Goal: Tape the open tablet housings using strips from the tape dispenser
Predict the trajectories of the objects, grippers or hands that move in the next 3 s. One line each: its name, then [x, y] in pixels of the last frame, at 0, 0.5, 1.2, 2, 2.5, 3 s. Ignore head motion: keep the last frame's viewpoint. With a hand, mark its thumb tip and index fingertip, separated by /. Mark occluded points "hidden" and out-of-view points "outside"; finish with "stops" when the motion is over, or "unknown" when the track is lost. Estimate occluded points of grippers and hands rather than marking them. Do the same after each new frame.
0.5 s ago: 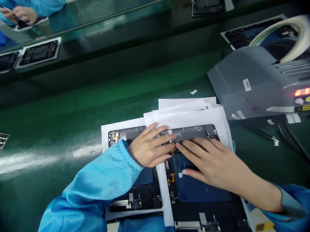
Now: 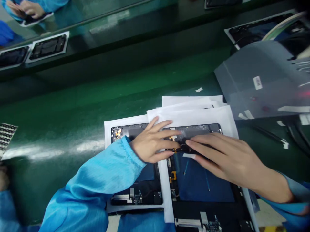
short white tape strip: [189, 155] [183, 152] [175, 149] [179, 146] [182, 144] [182, 144]
left hand: [172, 153]/[178, 148] [173, 153]/[180, 149] [173, 154]/[179, 148] [171, 155]/[175, 150] [165, 150]/[178, 147] [178, 151]/[185, 147]

